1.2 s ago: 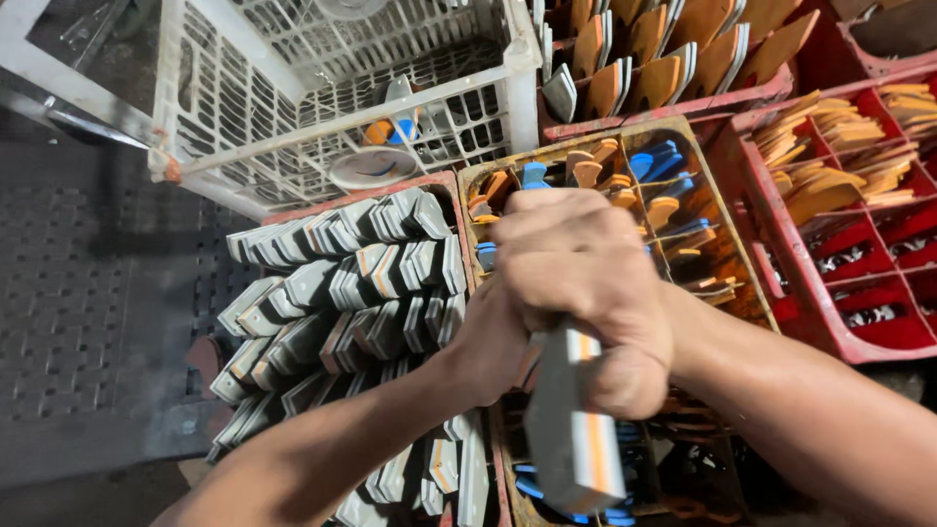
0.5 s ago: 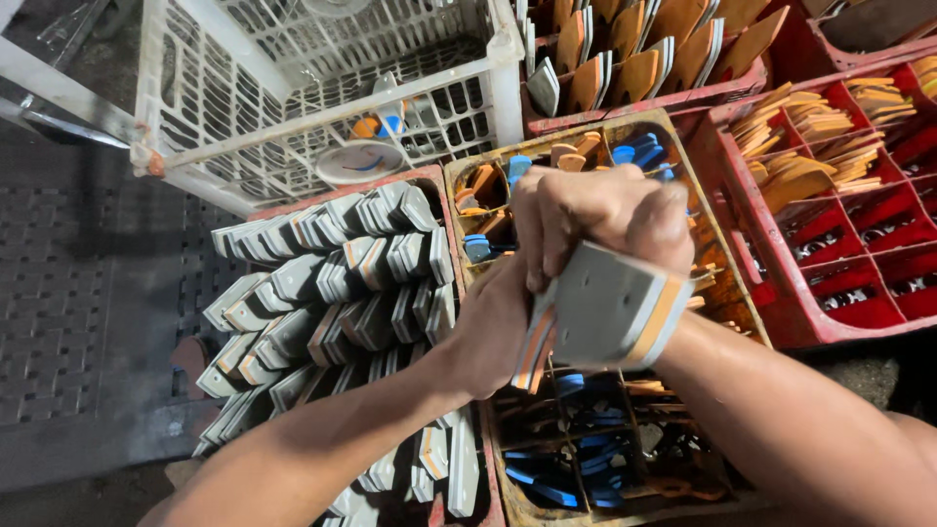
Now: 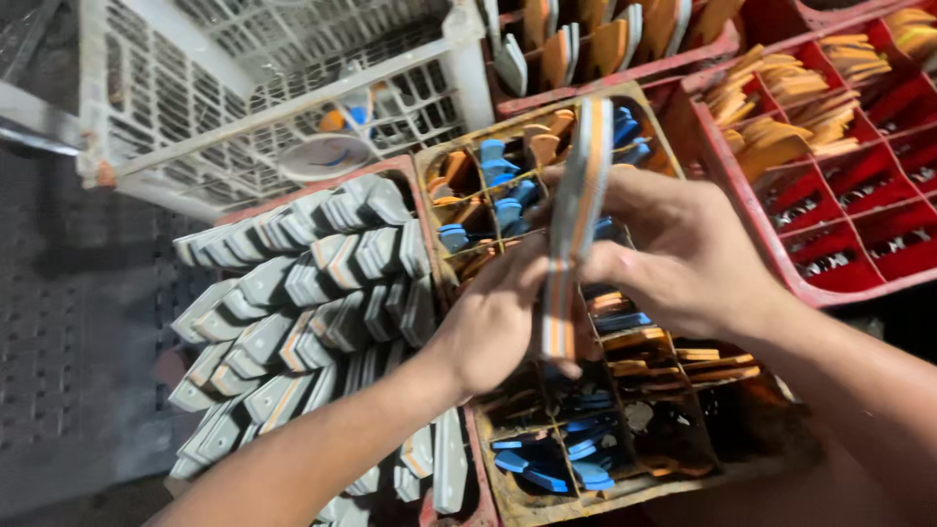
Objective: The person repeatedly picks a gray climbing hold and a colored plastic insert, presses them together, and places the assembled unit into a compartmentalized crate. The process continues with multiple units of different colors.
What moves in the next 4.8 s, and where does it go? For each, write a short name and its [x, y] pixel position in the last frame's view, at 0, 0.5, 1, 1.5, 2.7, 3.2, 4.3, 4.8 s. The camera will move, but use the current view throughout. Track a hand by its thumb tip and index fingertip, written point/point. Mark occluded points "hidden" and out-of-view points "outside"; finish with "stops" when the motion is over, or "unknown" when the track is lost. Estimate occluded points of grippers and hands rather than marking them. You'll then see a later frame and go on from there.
stack of gray plates with orange middle layer: [575, 227] [845, 186] [883, 177] [841, 170] [686, 289] [642, 202] [630, 197] [626, 199]
curved orange plastic insert: hidden hidden hidden hidden [619, 326] [566, 252] [567, 229] [566, 229]
left hand: [545, 245]/[567, 238] [637, 429]/[632, 418] [649, 436]/[627, 423] [662, 431]/[654, 422] [627, 280]/[617, 262] [584, 283]/[568, 201] [570, 256]/[556, 222] [571, 257]/[560, 230]
right hand: [584, 267]/[553, 177] [800, 228]/[786, 156] [830, 203]/[834, 142] [793, 203]/[791, 134] [649, 333]/[639, 268] [614, 237]/[608, 176] [593, 227]/[591, 183] [586, 232]/[586, 187]

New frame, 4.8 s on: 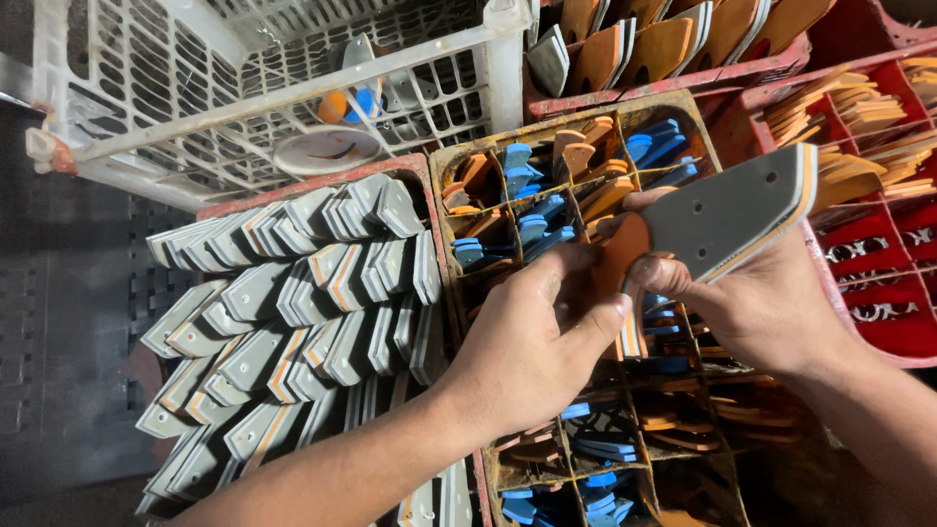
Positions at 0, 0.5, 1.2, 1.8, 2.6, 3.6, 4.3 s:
stack of gray plates with orange middle layer: [691, 239] [685, 237] [680, 243] [674, 237] [697, 219] [693, 231] [654, 219]
curved orange plastic insert: [615, 263] [614, 262] [613, 267] [610, 277] [670, 296] [636, 294] [636, 311]
curved orange plastic insert: hidden hidden hidden hidden hidden [623, 263] [608, 275]
left hand: [624, 304]/[607, 264] [629, 299]/[613, 267] [624, 308]/[614, 279] [646, 332]/[597, 279] [648, 321]/[624, 324] [643, 309]/[607, 263] [635, 300]/[606, 265]
right hand: [637, 269]/[639, 213] [636, 271]/[630, 214] [634, 277]/[631, 225] [631, 264]/[635, 220] [705, 250]/[680, 208] [647, 266]/[650, 230] [623, 260]/[614, 247]

